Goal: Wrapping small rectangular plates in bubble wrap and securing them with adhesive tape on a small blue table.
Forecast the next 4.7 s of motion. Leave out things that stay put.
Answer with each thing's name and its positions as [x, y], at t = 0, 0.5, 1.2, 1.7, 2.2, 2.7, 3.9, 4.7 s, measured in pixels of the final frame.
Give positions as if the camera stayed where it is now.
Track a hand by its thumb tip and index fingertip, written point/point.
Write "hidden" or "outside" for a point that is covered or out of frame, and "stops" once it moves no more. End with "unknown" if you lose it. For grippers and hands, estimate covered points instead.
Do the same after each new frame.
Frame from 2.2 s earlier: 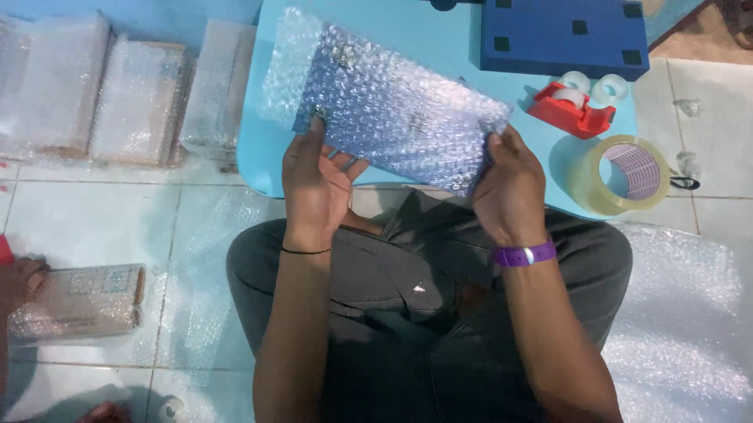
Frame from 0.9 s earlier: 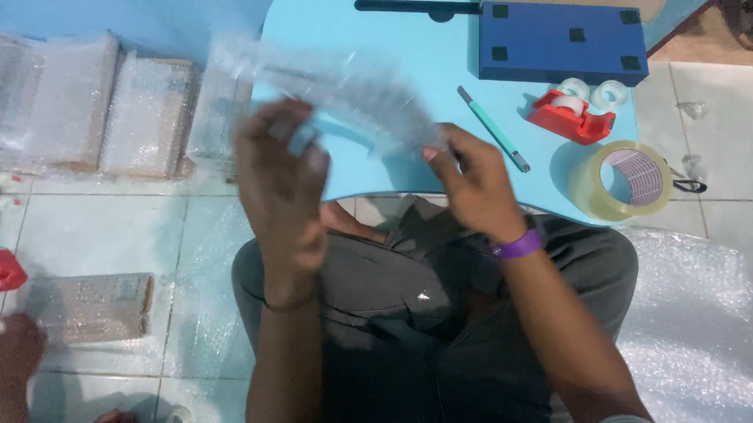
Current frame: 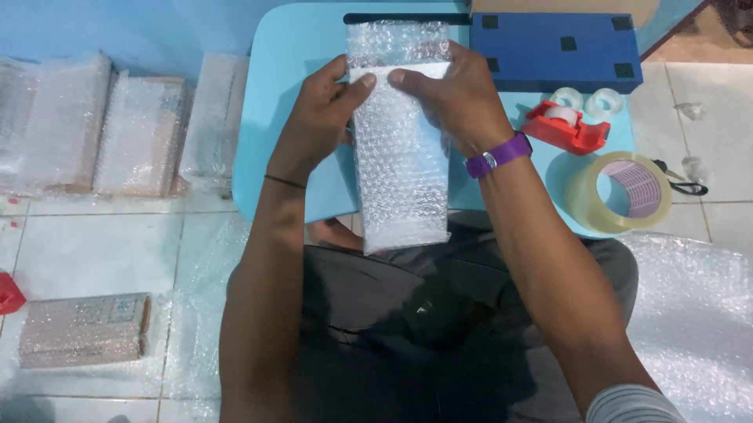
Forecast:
bubble-wrapped rectangular plate: [401, 150] [393, 151] [393, 163] [393, 170] [397, 159] [342, 157] [410, 134] [405, 137]
left hand: [369, 85]/[378, 72] [351, 74]/[364, 58] [365, 94]/[369, 78] [345, 79]/[361, 88] [338, 116]/[327, 115] [281, 175]/[271, 199] [416, 213]/[410, 189] [408, 210]/[412, 212]
right hand: [400, 79]/[414, 60] [406, 72]/[397, 56] [414, 90]/[395, 80] [411, 102]/[402, 99] [395, 83]/[386, 49] [347, 211]/[328, 177] [445, 204]/[444, 198] [445, 214]/[435, 209]

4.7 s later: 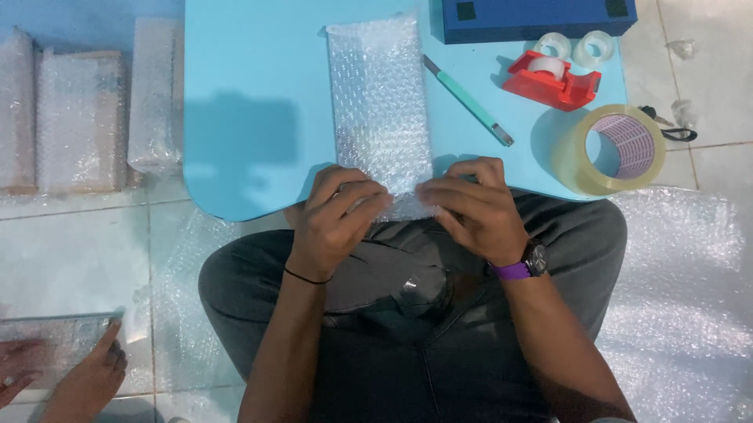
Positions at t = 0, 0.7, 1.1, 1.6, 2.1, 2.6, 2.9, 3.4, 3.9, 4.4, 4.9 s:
left hand: [388, 197]/[392, 200] [389, 202]/[394, 201] [387, 195]/[386, 193] [397, 180]/[386, 185] [396, 170]/[378, 173] [352, 162]/[372, 133] [420, 220]/[420, 177] [424, 200]/[393, 149] [408, 195]/[379, 146] [395, 196]/[393, 156] [432, 225]/[438, 178]
right hand: [429, 198]/[418, 194] [418, 211]/[417, 191] [419, 204]/[417, 193] [426, 179]/[419, 174] [430, 163]/[426, 166] [427, 164]/[412, 154] [428, 170]/[414, 161] [428, 167]/[416, 162] [431, 168]/[418, 164] [432, 168]/[420, 164] [463, 168]/[448, 149]

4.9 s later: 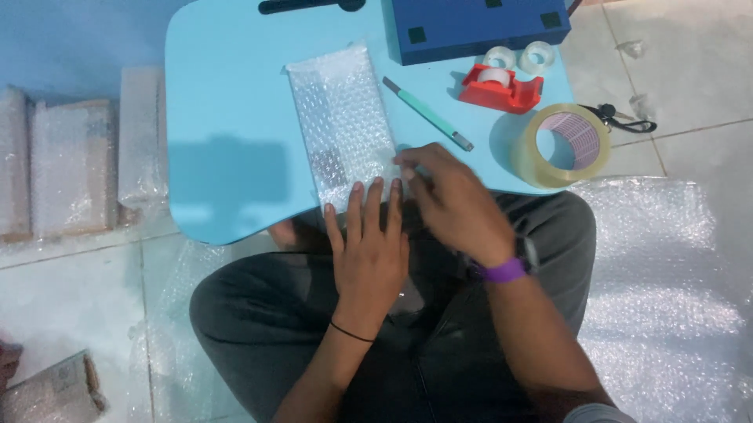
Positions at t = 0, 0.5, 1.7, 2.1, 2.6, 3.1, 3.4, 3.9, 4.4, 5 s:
red tape dispenser: [501, 90] [492, 89] [473, 125] [471, 121] [475, 117] [474, 114] [473, 114] [472, 113] [475, 114] [472, 128]
strip of clear tape: hidden hidden hidden hidden [489, 97] [508, 102] [504, 101] [502, 102] [506, 105] [532, 79]
left hand: [402, 229]/[399, 184] [398, 226]/[398, 176] [470, 181]/[442, 113] [474, 132]/[476, 98] [475, 129]/[476, 89] [471, 129]/[470, 84] [468, 129]/[468, 83] [469, 128]/[470, 82] [467, 130]/[477, 87] [481, 135]/[472, 76]
right hand: [416, 171]/[401, 156] [522, 112]/[531, 53] [502, 132]/[501, 99] [498, 119]/[499, 104] [498, 96]/[500, 91] [526, 93]/[530, 96] [521, 98]/[523, 97] [515, 101]/[516, 101] [514, 111]/[514, 107] [538, 82]/[533, 86]

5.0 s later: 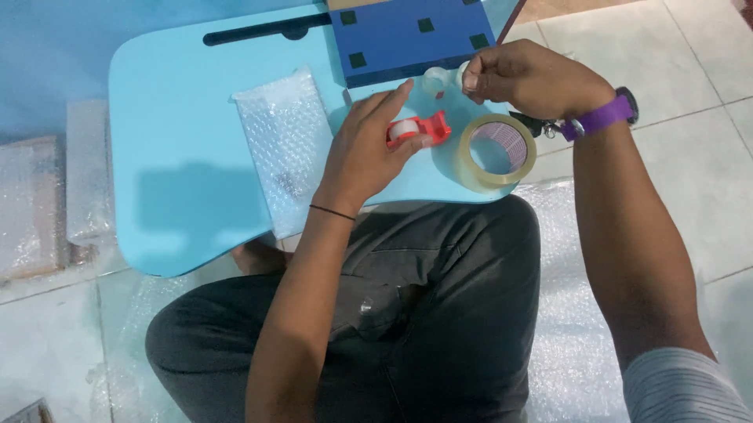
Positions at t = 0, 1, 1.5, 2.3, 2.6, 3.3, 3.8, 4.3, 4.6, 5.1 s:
bubble-wrapped rectangular plate: [288, 149] [284, 148] [279, 135] stops
red tape dispenser: [416, 132] [329, 149] stops
strip of clear tape: [466, 85] hidden hidden [332, 166] [334, 163] [339, 156] [333, 155] [334, 158] [320, 171] [297, 192]
left hand: [422, 138]/[409, 82] [298, 232]/[300, 224] [287, 227]/[288, 217] [284, 209]/[278, 210] [292, 216]/[285, 214] [286, 195]/[271, 194] [287, 194]/[297, 182] [290, 195]/[290, 188] [286, 195]/[288, 190] [283, 198]/[287, 195]
right hand: [471, 88]/[467, 91] [336, 235]/[308, 174] [342, 213]/[325, 188] [322, 187]/[316, 157] [325, 193]/[324, 162] [327, 180]/[326, 142] [327, 182]/[322, 143] [324, 183]/[322, 146] [319, 164]/[321, 157] [300, 185]/[310, 183]

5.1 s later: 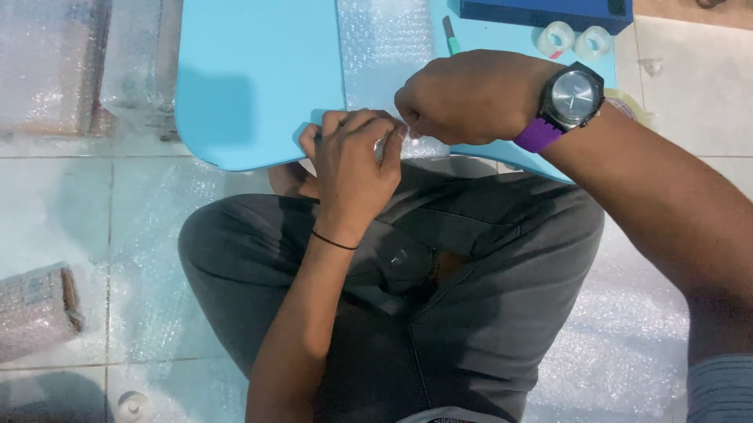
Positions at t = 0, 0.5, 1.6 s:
right hand: [421, 126]/[428, 126] [419, 132]/[422, 127] [427, 108]/[413, 84]

